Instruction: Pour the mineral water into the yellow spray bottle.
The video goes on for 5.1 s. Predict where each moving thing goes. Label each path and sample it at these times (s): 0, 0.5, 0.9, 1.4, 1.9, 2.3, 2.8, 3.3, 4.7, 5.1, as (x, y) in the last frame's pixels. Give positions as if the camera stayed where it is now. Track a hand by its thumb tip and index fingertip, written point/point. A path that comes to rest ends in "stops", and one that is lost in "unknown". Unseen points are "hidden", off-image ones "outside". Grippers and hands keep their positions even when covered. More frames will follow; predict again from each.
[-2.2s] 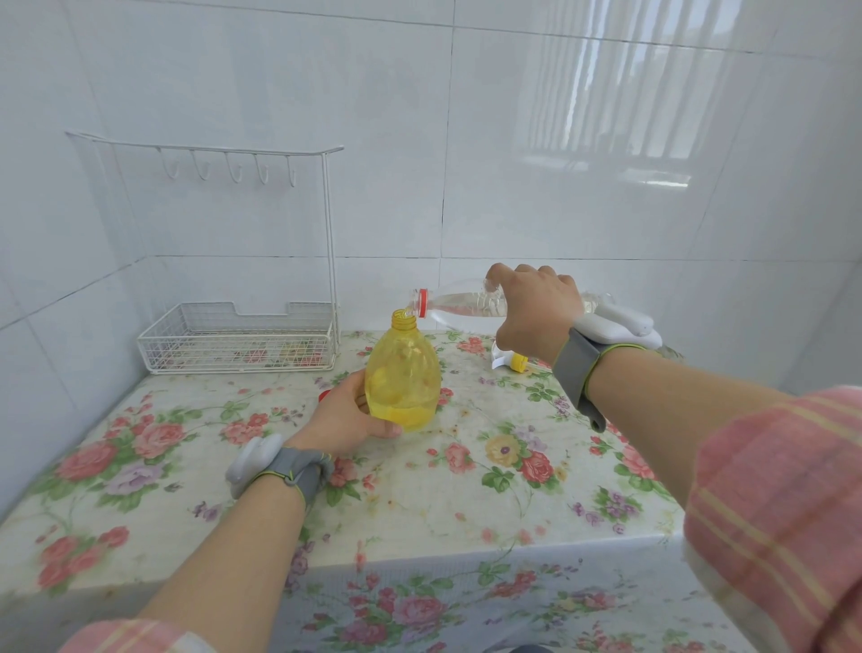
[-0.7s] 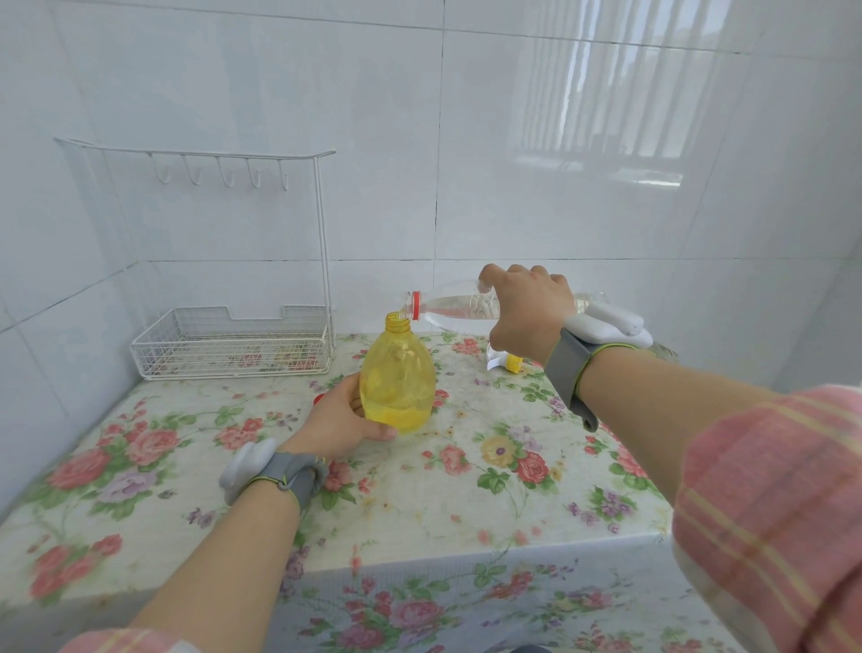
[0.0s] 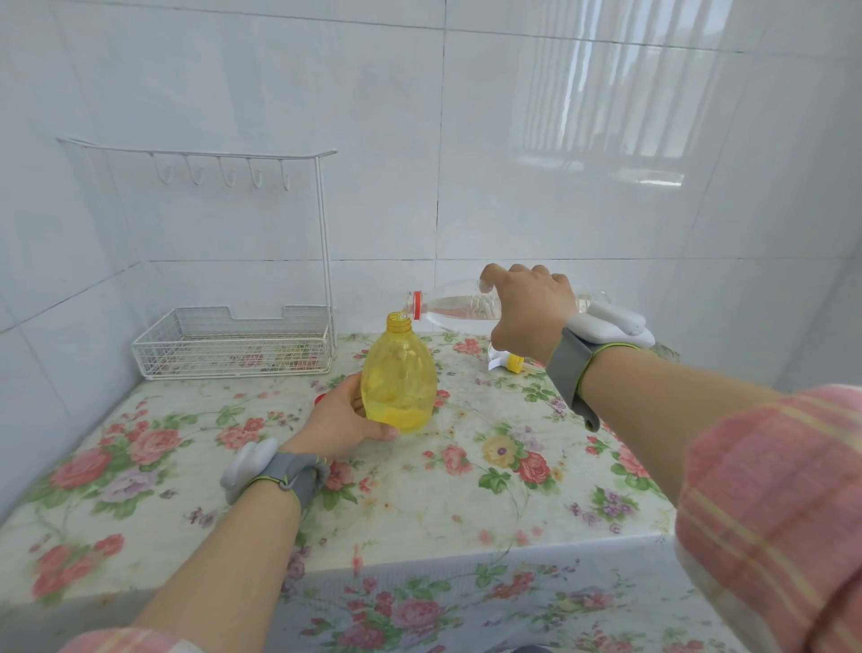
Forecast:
right hand: (511, 319)/(487, 279) (513, 301)/(490, 281) (512, 301)/(489, 281) (513, 301)/(488, 280) (511, 319)/(487, 276) stops

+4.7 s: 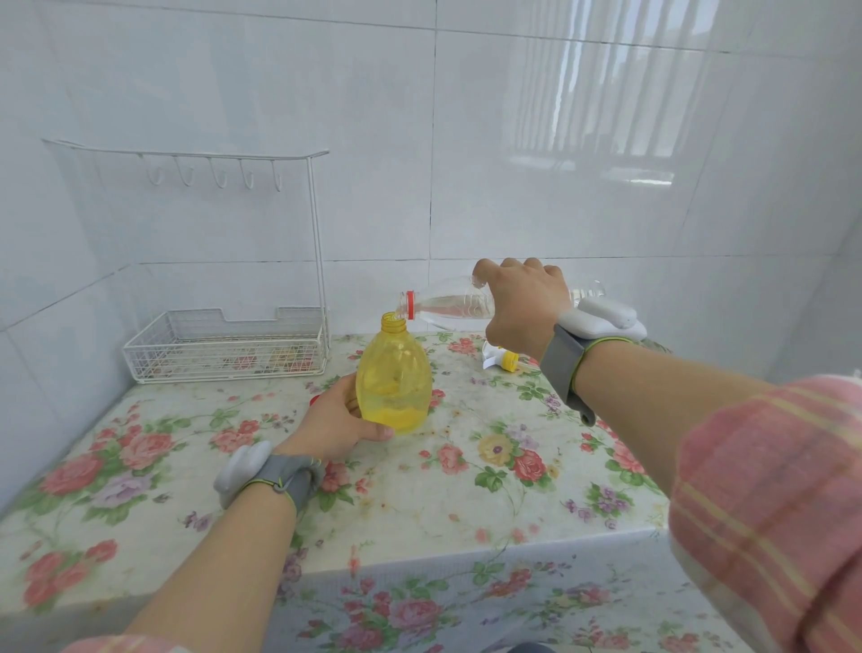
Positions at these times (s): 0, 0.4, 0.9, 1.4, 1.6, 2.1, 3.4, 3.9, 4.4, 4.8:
right hand: (505, 316)/(479, 274) (508, 317)/(481, 275) (507, 312)/(481, 273) (507, 311)/(479, 273) (499, 291)/(484, 276) (493, 317)/(485, 282) (509, 288)/(481, 270) (495, 312)/(487, 282) (505, 279)/(484, 271) (505, 278)/(484, 270)

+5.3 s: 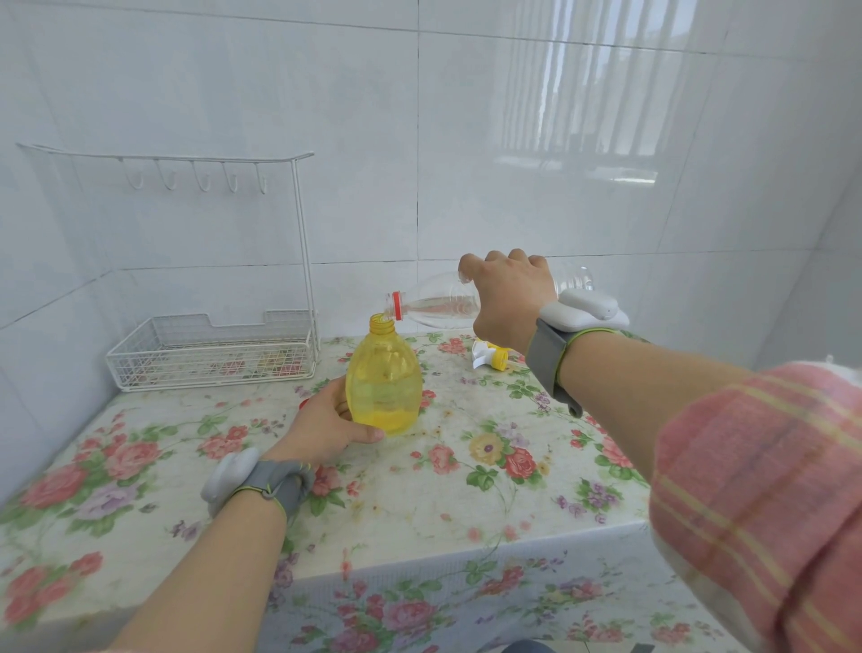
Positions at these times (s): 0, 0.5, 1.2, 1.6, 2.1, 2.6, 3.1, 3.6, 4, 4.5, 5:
clear mineral water bottle: (480, 298) (478, 297) (478, 296) (479, 296) (479, 295) (479, 294) (478, 295) (478, 294) (478, 293) (480, 306) (469, 319)
right hand: (496, 286)/(469, 270) (497, 291)/(468, 269) (496, 285)/(469, 268) (495, 302)/(466, 266) (495, 291)/(468, 265) (496, 296)/(466, 265) (497, 294)/(466, 263) (497, 295)/(466, 263) (497, 298)/(466, 263) (494, 318)/(471, 279) (464, 350)/(470, 301)

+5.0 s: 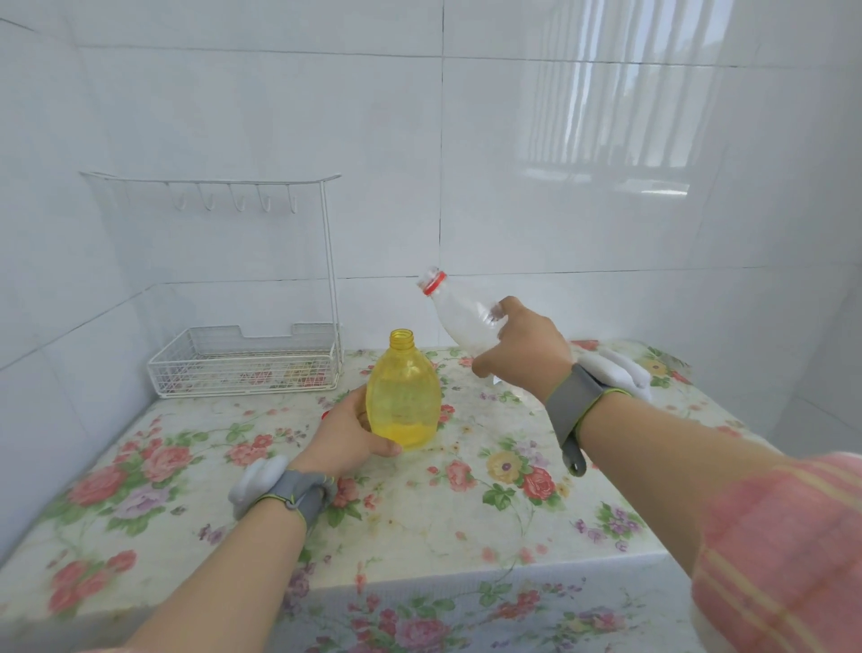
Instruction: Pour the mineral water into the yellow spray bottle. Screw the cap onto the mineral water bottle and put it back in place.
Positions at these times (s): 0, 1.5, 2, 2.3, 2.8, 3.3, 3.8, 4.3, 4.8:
clear mineral water bottle: (488, 335) (499, 361) (503, 359) (498, 353) (495, 346) (486, 335) (418, 277) (360, 315) (358, 314)
red bottle cap: (325, 415) (467, 265) (480, 270) (477, 265) (473, 273) (460, 268) (378, 212) (349, 240) (351, 243)
left hand: (399, 456)/(387, 390) (472, 273)/(457, 261) (481, 283)/(481, 255) (486, 267)/(483, 250) (481, 287)/(493, 266) (473, 274)/(465, 266) (390, 218)/(388, 206) (354, 239)/(351, 231) (355, 239)/(333, 213)
right hand: (481, 366)/(489, 317) (477, 373)/(508, 332) (483, 373)/(508, 331) (479, 368)/(504, 326) (482, 371)/(493, 324) (471, 360)/(482, 314) (487, 335)/(501, 283) (560, 372)/(539, 360) (604, 359)/(582, 352)

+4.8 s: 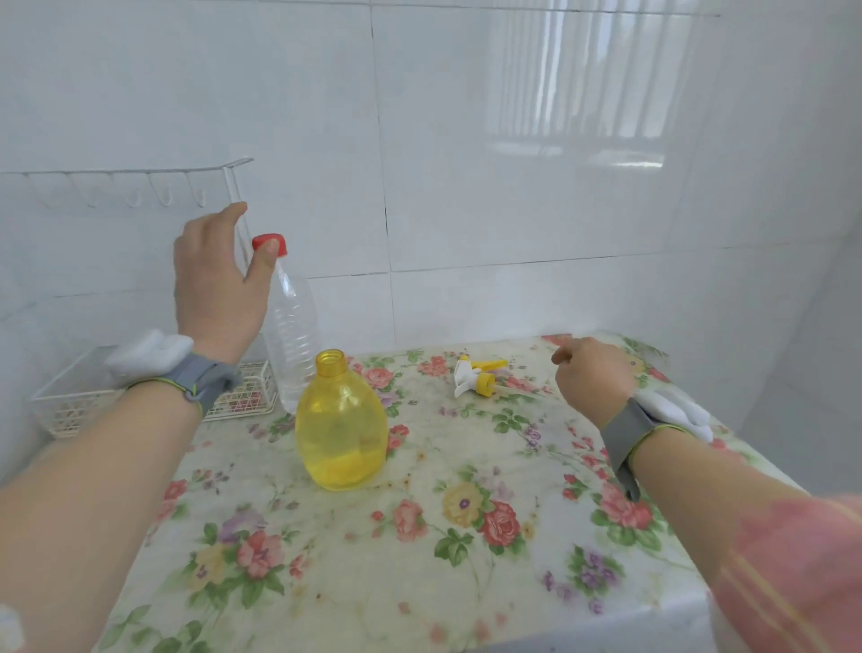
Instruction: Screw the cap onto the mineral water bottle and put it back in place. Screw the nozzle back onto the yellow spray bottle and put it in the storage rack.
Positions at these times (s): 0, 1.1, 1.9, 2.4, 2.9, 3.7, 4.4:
yellow spray bottle: (341, 424) (343, 421) (345, 420) (346, 420) (350, 420) (355, 411) (354, 406)
white and yellow spray nozzle: (470, 377) (424, 294) (305, 147) (314, 281) (315, 317) (345, 290) (353, 287)
left hand: (269, 240)/(242, 207) (362, 447)/(345, 376) (363, 466)/(333, 390) (376, 460)/(334, 390) (365, 449)/(326, 389) (376, 436)/(330, 377) (374, 432)/(330, 371)
right hand: (577, 364)/(554, 355) (431, 313)/(443, 306) (302, 195)/(312, 199) (309, 320)/(331, 305) (309, 366)/(331, 349) (300, 356)/(342, 335) (305, 338)/(334, 329)

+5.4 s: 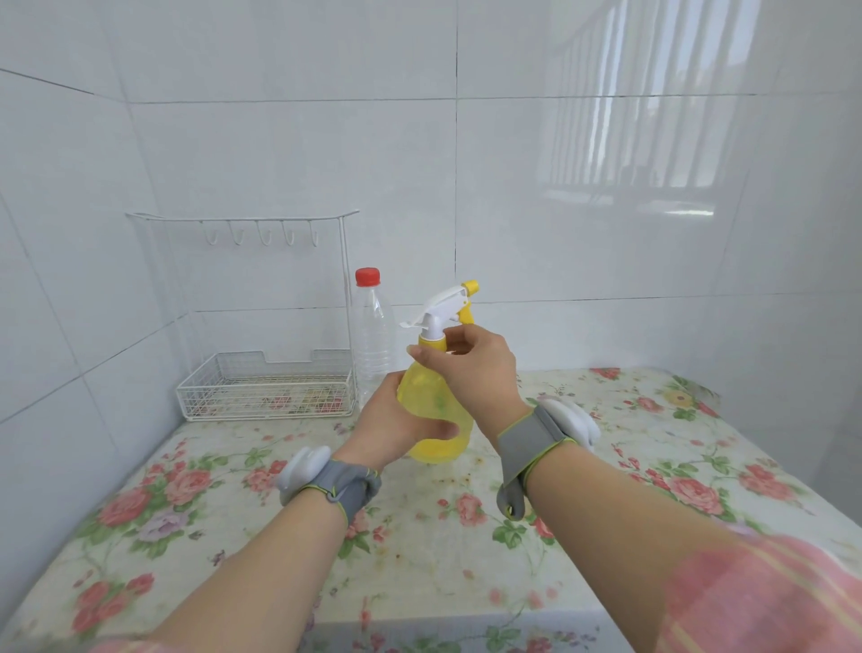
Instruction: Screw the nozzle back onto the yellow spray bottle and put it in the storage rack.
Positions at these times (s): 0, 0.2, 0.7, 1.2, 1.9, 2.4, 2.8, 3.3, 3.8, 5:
yellow spray bottle: (435, 407) (436, 408) (437, 413) (435, 414) (436, 419) (426, 422) (420, 428) (396, 420) (367, 420) (270, 353)
white and yellow spray nozzle: (444, 307) (447, 308) (450, 315) (440, 312) (438, 313) (430, 315) (430, 322) (397, 316) (373, 320) (269, 286)
left hand: (458, 424)/(420, 377) (458, 424)/(420, 376) (460, 434)/(421, 378) (456, 433)/(418, 379) (465, 434)/(427, 390) (450, 442)/(417, 383) (445, 445)/(412, 383) (424, 437)/(390, 379) (391, 434)/(358, 375) (285, 364)/(269, 328)
right hand: (412, 343)/(434, 333) (416, 343)/(431, 337) (414, 341)/(446, 338) (406, 350)/(421, 350) (412, 339)/(428, 360) (389, 350)/(423, 372) (393, 359)/(414, 371) (390, 351)/(429, 341) (345, 362)/(400, 350) (310, 353)/(313, 337)

